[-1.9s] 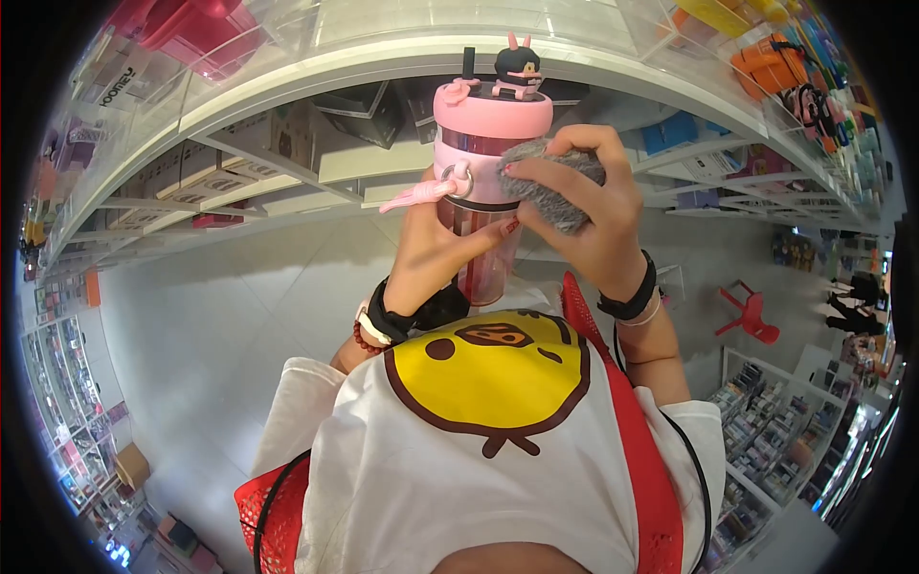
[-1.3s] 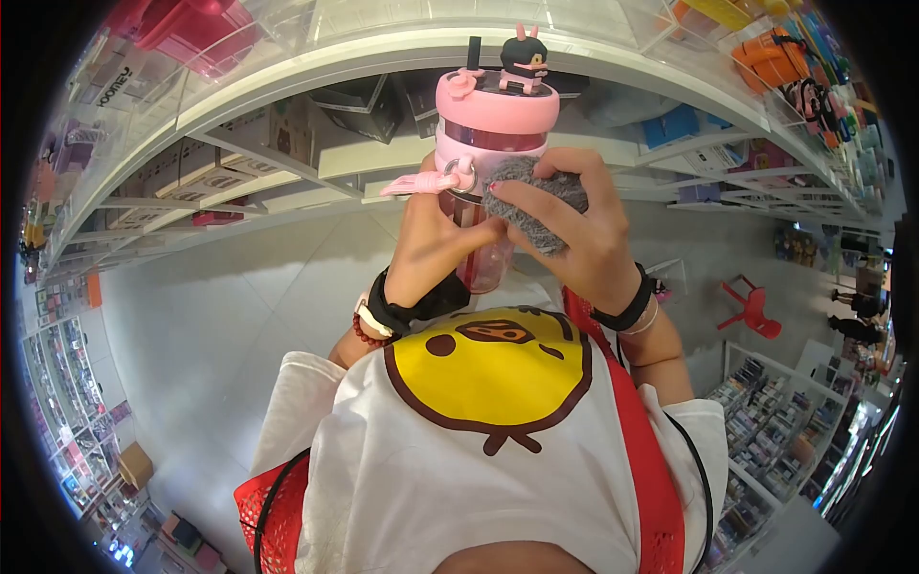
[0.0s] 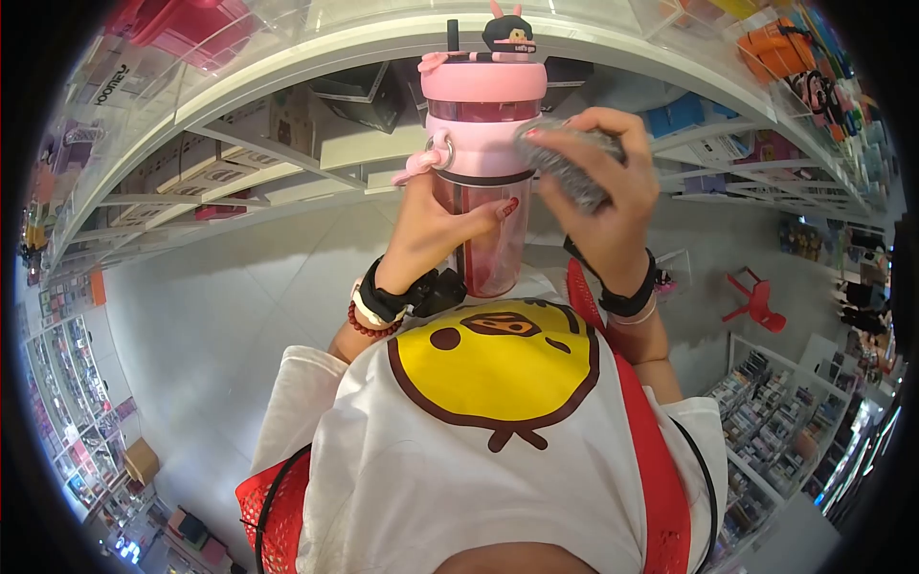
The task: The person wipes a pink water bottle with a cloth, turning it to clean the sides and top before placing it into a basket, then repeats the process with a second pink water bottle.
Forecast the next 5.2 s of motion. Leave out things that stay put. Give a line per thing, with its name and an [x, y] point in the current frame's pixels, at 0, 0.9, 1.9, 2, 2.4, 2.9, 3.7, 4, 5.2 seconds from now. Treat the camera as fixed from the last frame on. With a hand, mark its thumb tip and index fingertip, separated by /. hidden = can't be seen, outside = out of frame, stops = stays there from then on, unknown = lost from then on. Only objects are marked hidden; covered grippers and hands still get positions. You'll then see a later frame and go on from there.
pink water bottle with black lid and figurine: [484, 155] [474, 146] [481, 188] [455, 174] [507, 169] [577, 161] [536, 112] [585, 126] [505, 232]
gray fluffy cloth: [574, 164] [575, 170] [542, 166] [539, 166] [507, 162] [464, 159] [519, 226] [461, 199] hidden
left hand: [503, 203]/[486, 148] [479, 177]/[478, 148] [475, 286]/[493, 205] [465, 282]/[484, 212] [492, 276]/[511, 223] [513, 234]/[486, 136] [508, 256]/[519, 240] [460, 204]/[464, 177] [364, 208]/[425, 177]
right hand: [552, 174]/[545, 136] [569, 174]/[594, 116] [567, 182]/[570, 134] [543, 252]/[551, 161] [500, 295]/[501, 198] [501, 236]/[509, 186] [494, 227]/[510, 160] [526, 269]/[531, 171] [524, 168]/[551, 112]

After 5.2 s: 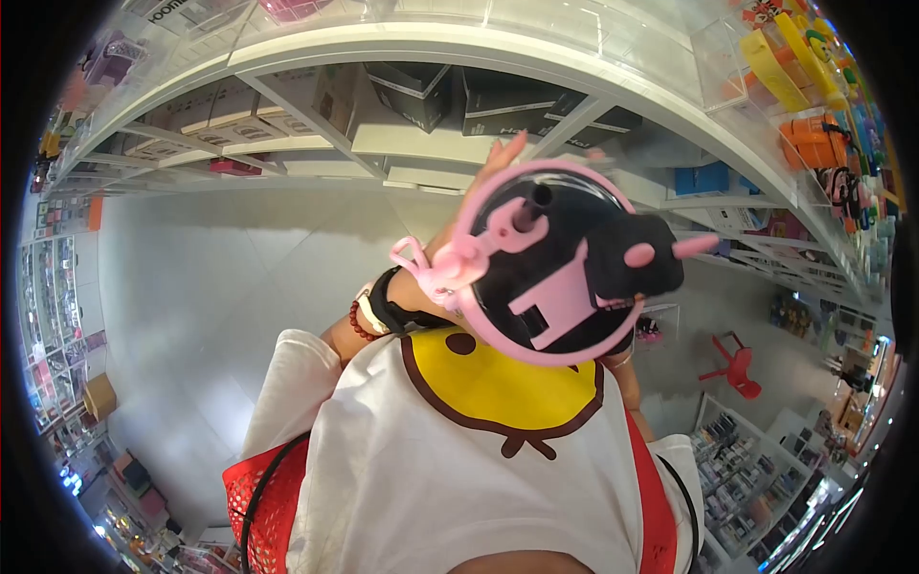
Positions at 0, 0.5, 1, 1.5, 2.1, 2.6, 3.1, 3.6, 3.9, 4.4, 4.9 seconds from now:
pink water bottle with black lid and figurine: [549, 261] [529, 219] [533, 214] [551, 207] [539, 208] [546, 208] [532, 206] [524, 187] [520, 183] [511, 170] [507, 168]
gray fluffy cloth: hidden [675, 245] [645, 258] [629, 287] [669, 284] [626, 271] [623, 276] [596, 255] [629, 290] [569, 254] [616, 330]
left hand: [418, 206]/[483, 191] [442, 161]/[529, 132] [487, 177]/[560, 146] [480, 157]/[524, 93] [467, 145]/[527, 95] [494, 222]/[539, 125] [534, 249]/[504, 153] [532, 229]/[485, 147] [530, 222]/[485, 143] [519, 206]/[477, 138] [504, 196]/[471, 133]
right hand: [580, 207]/[612, 161] [634, 280]/[703, 214] [614, 293]/[635, 248] [610, 303]/[635, 247] [652, 306]/[681, 265] [609, 307]/[609, 269] [623, 304]/[614, 269] [589, 289]/[595, 238] [625, 289]/[644, 246] [573, 278]/[582, 208] [628, 348]/[622, 302]

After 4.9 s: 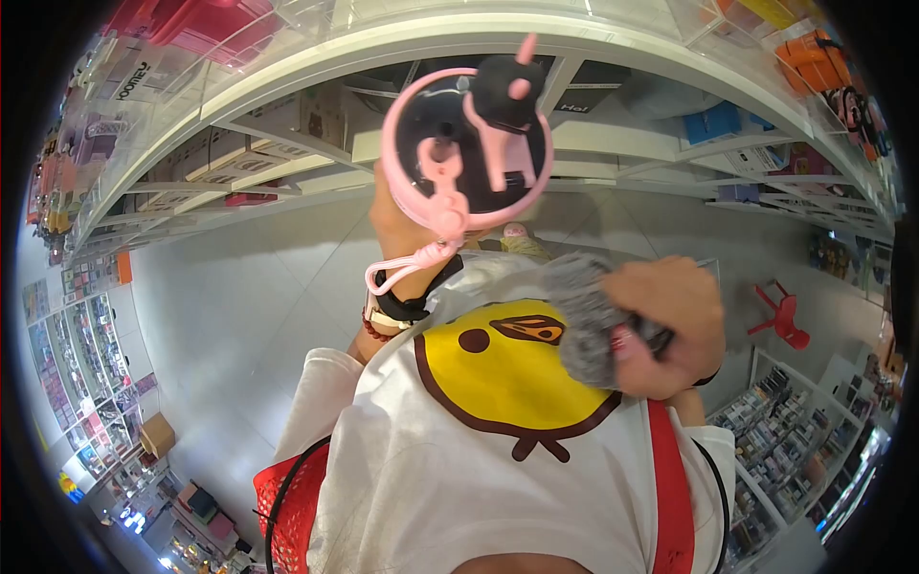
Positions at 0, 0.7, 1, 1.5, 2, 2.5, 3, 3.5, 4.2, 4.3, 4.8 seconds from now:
pink water bottle with black lid and figurine: [467, 154] [486, 181] [522, 268] [524, 295] [538, 250] [518, 190] [510, 154] [513, 161] [537, 246] [539, 256] [521, 215]
gray fluffy cloth: [596, 316] [658, 353] [649, 187] [570, 215] [582, 168] [621, 166] [591, 217] [630, 169] [596, 171] [587, 177] [608, 151]
left hand: [469, 183]/[422, 127] [506, 201]/[504, 144] [490, 255]/[493, 203] [424, 241]/[514, 223] [473, 263]/[514, 196] [511, 259]/[495, 164] [525, 212]/[482, 143] [524, 212]/[485, 140] [519, 272]/[530, 178] [516, 279]/[534, 183] [489, 264]/[502, 161]
right hand: [617, 334]/[595, 284] [686, 341]/[638, 314] [663, 203]/[649, 168] [598, 233]/[559, 267] [609, 186]/[568, 202] [635, 159]/[622, 145] [548, 219]/[604, 222] [574, 166]/[626, 177] [630, 207]/[616, 185] [623, 236]/[601, 215] [630, 176]/[609, 173]

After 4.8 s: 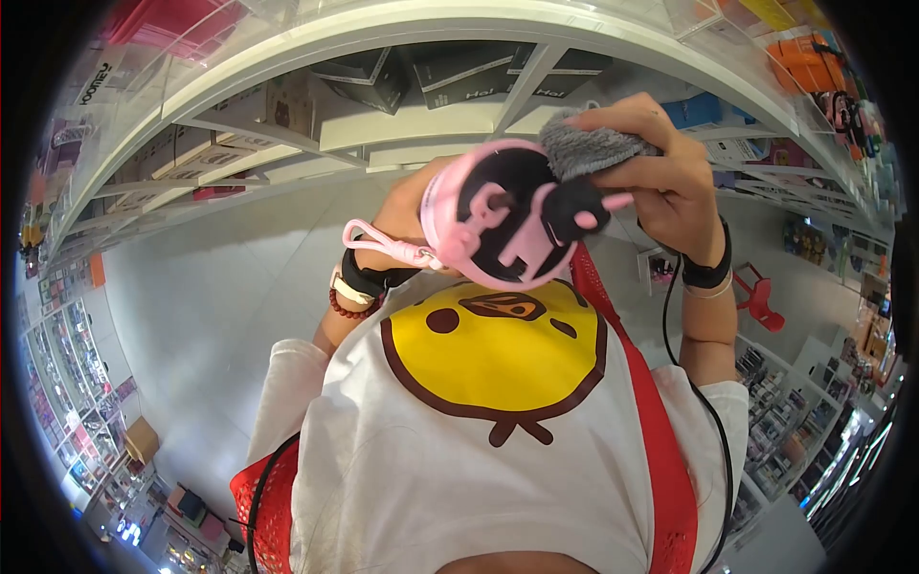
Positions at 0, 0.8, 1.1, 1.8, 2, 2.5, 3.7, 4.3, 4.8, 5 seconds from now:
pink water bottle with black lid and figurine: [495, 215] [315, 254] [301, 262] [361, 242] [400, 250] [645, 401] [771, 340] [768, 318] [718, 284] [706, 277]
gray fluffy cloth: [592, 149] [416, 207] [422, 220] [555, 260] [493, 307] [669, 449] [767, 375] [784, 335] [729, 299] [715, 289]
left hand: [462, 269]/[475, 156] [319, 227]/[362, 136] [310, 339]/[349, 180] [373, 290]/[396, 210] [428, 307]/[436, 256] [640, 435]/[649, 406] [767, 362]/[770, 340] [758, 329]/[762, 306] [710, 289]/[719, 276] [696, 278]/[702, 267]
right hand: [614, 176]/[592, 174] [419, 252]/[402, 206] [405, 173]/[379, 218] [560, 284]/[551, 263] [485, 345]/[487, 335] [645, 464]/[655, 455] [772, 374]/[768, 373] [783, 332]/[785, 323] [728, 296]/[732, 291] [716, 285]/[720, 282]

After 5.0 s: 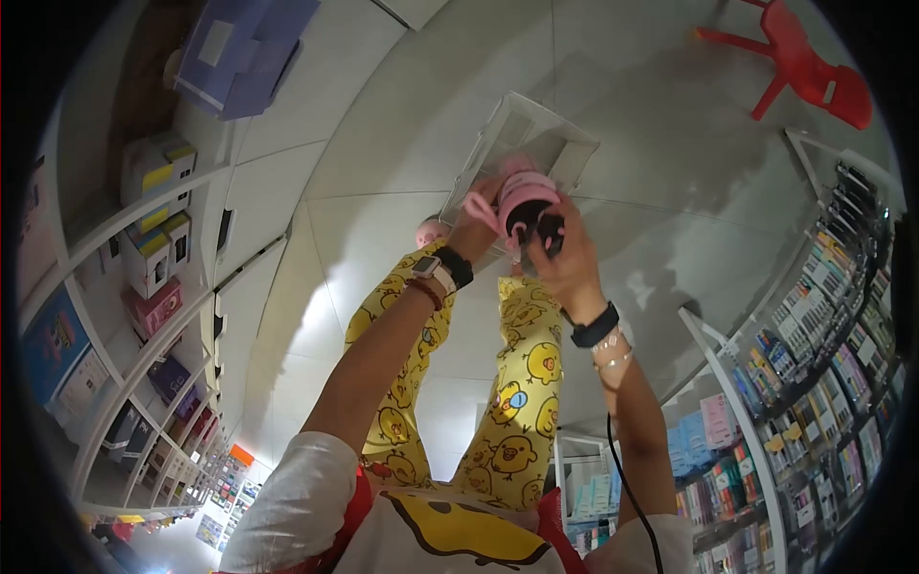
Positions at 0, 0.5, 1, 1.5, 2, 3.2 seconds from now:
pink water bottle with black lid and figurine: [526, 204] [514, 164] [506, 159] [476, 195] [476, 195] [497, 177]
gray fluffy cloth: [536, 258] [536, 261] [536, 263] [537, 265] [497, 258] [502, 202]
left hand: [512, 217]/[508, 177] [504, 181]/[501, 168] [490, 184]/[486, 161] [429, 254]/[416, 218] [430, 239]/[425, 225] [466, 209]/[457, 187]
right hand: [534, 238]/[554, 209] [520, 175]/[534, 162] [506, 164]/[524, 149] [546, 247]/[587, 221] [486, 234]/[513, 195] [494, 182]/[522, 165]

